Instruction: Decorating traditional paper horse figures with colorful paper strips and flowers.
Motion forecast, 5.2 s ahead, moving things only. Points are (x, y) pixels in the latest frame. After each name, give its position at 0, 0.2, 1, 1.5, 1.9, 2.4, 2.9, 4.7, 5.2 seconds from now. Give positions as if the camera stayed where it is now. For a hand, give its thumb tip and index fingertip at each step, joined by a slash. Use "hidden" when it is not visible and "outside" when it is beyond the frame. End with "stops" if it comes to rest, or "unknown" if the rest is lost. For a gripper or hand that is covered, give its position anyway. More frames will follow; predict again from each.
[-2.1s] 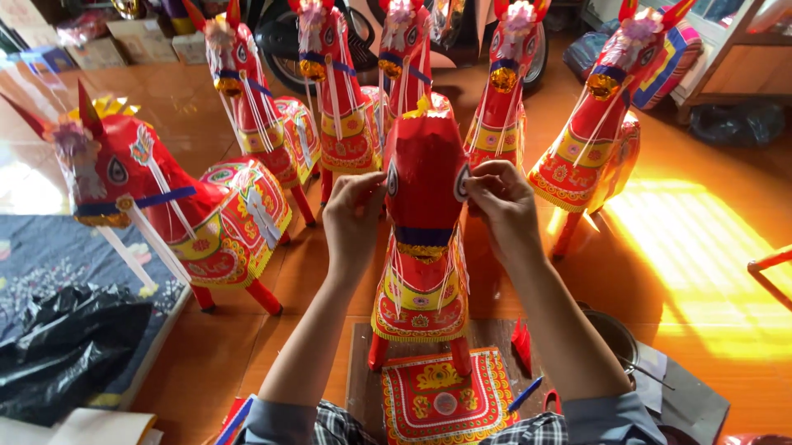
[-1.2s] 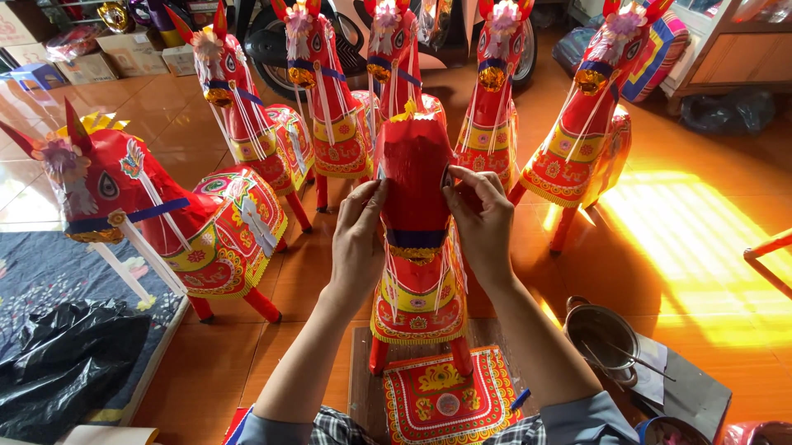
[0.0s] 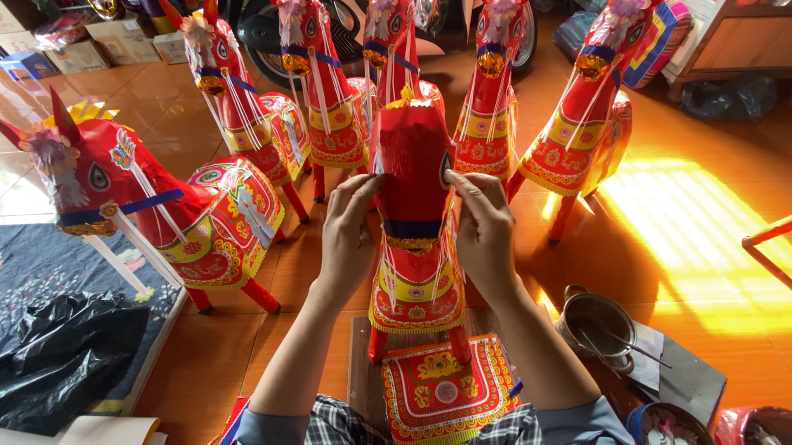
left hand: (358, 211)/(383, 174) (363, 216)/(382, 184) (397, 416)/(403, 406) (421, 415)/(424, 404) (414, 406)/(415, 398) (355, 396)/(361, 390) (360, 392)/(363, 381) (312, 385)/(311, 377) unknown
right hand: (470, 197)/(445, 172) (468, 200)/(447, 181) outside outside outside outside outside/(631, 437) outside outside

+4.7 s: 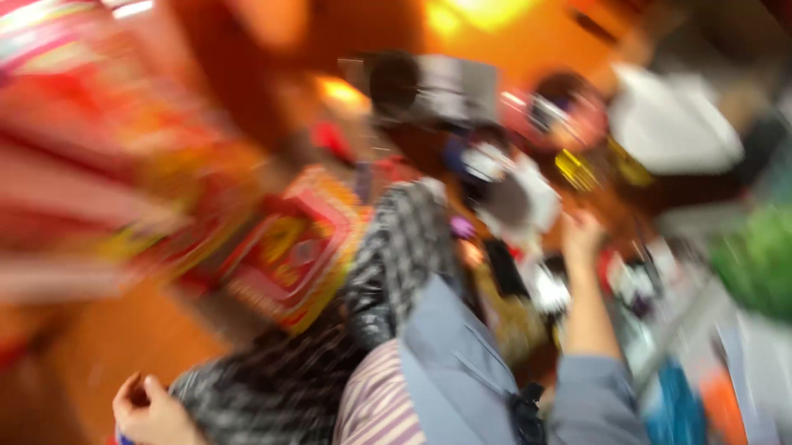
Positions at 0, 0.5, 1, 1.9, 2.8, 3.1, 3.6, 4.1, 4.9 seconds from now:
white fringed paper blaze: hidden hidden hidden (546, 285) (566, 273) (542, 202) (203, 307) hidden hidden
right hand: (565, 212)/(569, 214) (544, 289)/(545, 291) (552, 303)/(542, 302) (541, 284)/(557, 295) (563, 273)/(577, 277) (530, 217)/(528, 210) (223, 312)/(219, 300) unknown

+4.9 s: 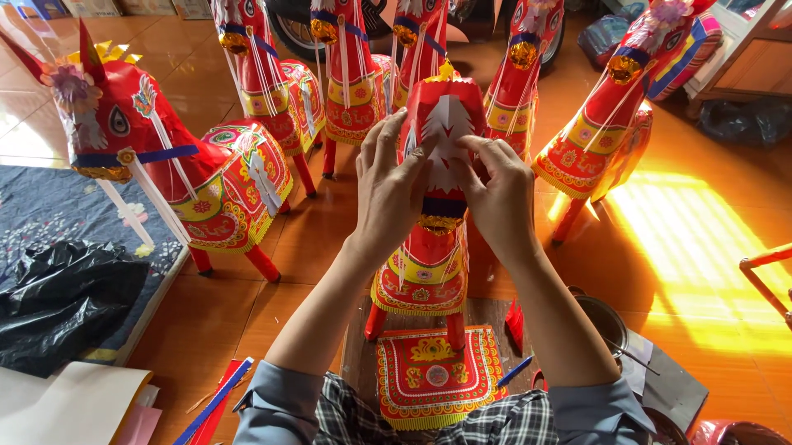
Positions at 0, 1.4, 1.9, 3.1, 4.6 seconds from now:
blue pen-like tool: (515, 371) (515, 371) (515, 371) hidden (575, 261)
left hand: (429, 158)/(436, 136) (394, 183)/(415, 156) (391, 180)/(410, 151) (400, 206)/(421, 192) (419, 224)/(394, 184)
right hand: (454, 157)/(457, 137) (493, 176)/(472, 157) (495, 183)/(473, 154) (489, 220)/(472, 202) (583, 261)/(564, 277)

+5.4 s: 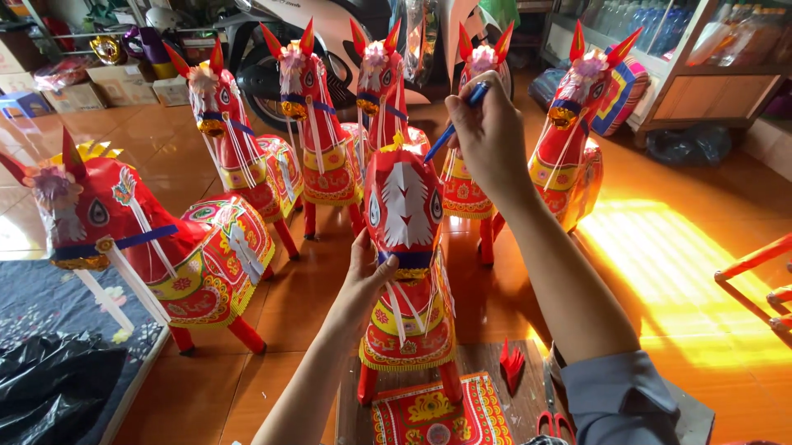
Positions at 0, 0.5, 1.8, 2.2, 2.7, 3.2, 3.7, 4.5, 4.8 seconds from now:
blue pen-like tool: (455, 122) (447, 122) (433, 116) (332, 105) (355, 125) (411, 98) (449, 121) (430, 130) (470, 127)
right hand: (451, 100)/(462, 107) (441, 100)/(446, 103) (425, 83)/(443, 94) (328, 116)/(337, 92) (342, 119)/(367, 129) (417, 65)/(417, 83) (450, 91)/(447, 115) (416, 134)/(420, 157) (482, 98)/(468, 113)

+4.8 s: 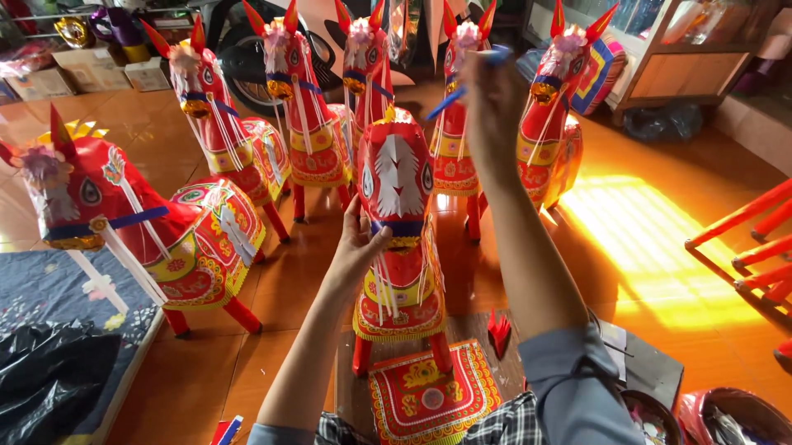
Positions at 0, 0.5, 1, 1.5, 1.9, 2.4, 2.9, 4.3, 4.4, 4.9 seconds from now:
blue pen-like tool: (465, 87) (470, 367) (479, 379) stops
red paper horse ear: hidden hidden hidden hidden hidden (463, 366) (458, 376) (456, 384) (448, 386) (452, 392)
bunch of red paper ears: (499, 334) (499, 334) (499, 334) (514, 334) (525, 349) (513, 349) (512, 355) (515, 369) stops
thin glue stick: hidden hidden (576, 349) (576, 349) (576, 349) (576, 349) (576, 349) (552, 338) (550, 334) (563, 338)
left hand: (387, 230)/(361, 192) (367, 307)/(336, 275) (402, 413)/(400, 407) (412, 396)/(411, 396) (455, 393)/(458, 390) (466, 369)/(465, 368) (455, 379)/(459, 380) (447, 387)/(451, 394) (439, 389)/(442, 388) (443, 397)/(446, 391)
right hand: (475, 61)/(461, 77) (460, 381)/(467, 375) (483, 355)/(483, 358) (510, 346)/(509, 354) (525, 354)/(525, 353) (505, 359)/(505, 358) (513, 356)/(518, 353) (537, 324)/(533, 321) (536, 317)/(545, 315) (556, 348)/(554, 329)

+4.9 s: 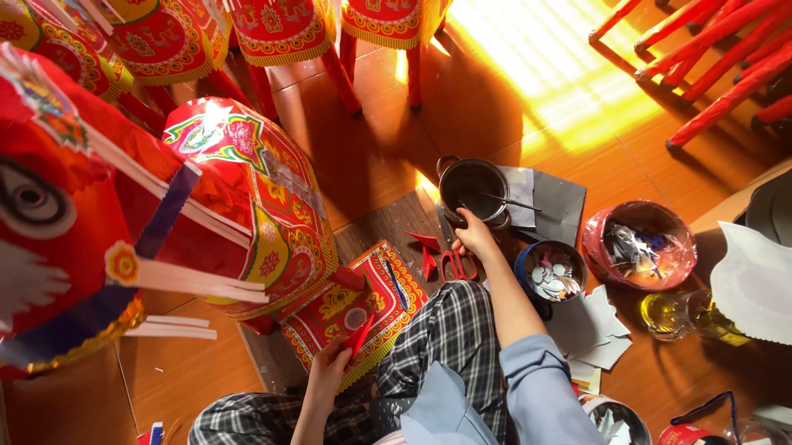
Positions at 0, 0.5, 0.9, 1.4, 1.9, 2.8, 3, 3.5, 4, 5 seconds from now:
red paper horse ear: (359, 335) (363, 334) (382, 342) (393, 378) (371, 368) (391, 353) (388, 350) (388, 354) (395, 351) (403, 355)
blue tin of paper cutouts: (551, 273) (551, 273) (551, 273) (551, 273) (557, 271) (672, 382) stops
thin glue stick: (468, 211) (477, 217) (484, 221) stops
left hand: (349, 348)/(352, 334) (354, 342)/(352, 333) (382, 352)/(388, 352) (383, 379)/(384, 386) (364, 373)/(368, 371) (385, 360)/(388, 354) (383, 358)/(388, 353) (382, 360)/(384, 355) (389, 358)/(391, 353) (398, 357)/(405, 358)
right hand: (460, 233)/(457, 209) (434, 257)/(424, 232) (389, 353)/(379, 355) (420, 373)/(420, 370) (566, 281)/(601, 280) (665, 416)/(675, 410) (642, 364)/(655, 355) (537, 298)/(534, 283) (544, 280)/(544, 291) (544, 280)/(547, 274)

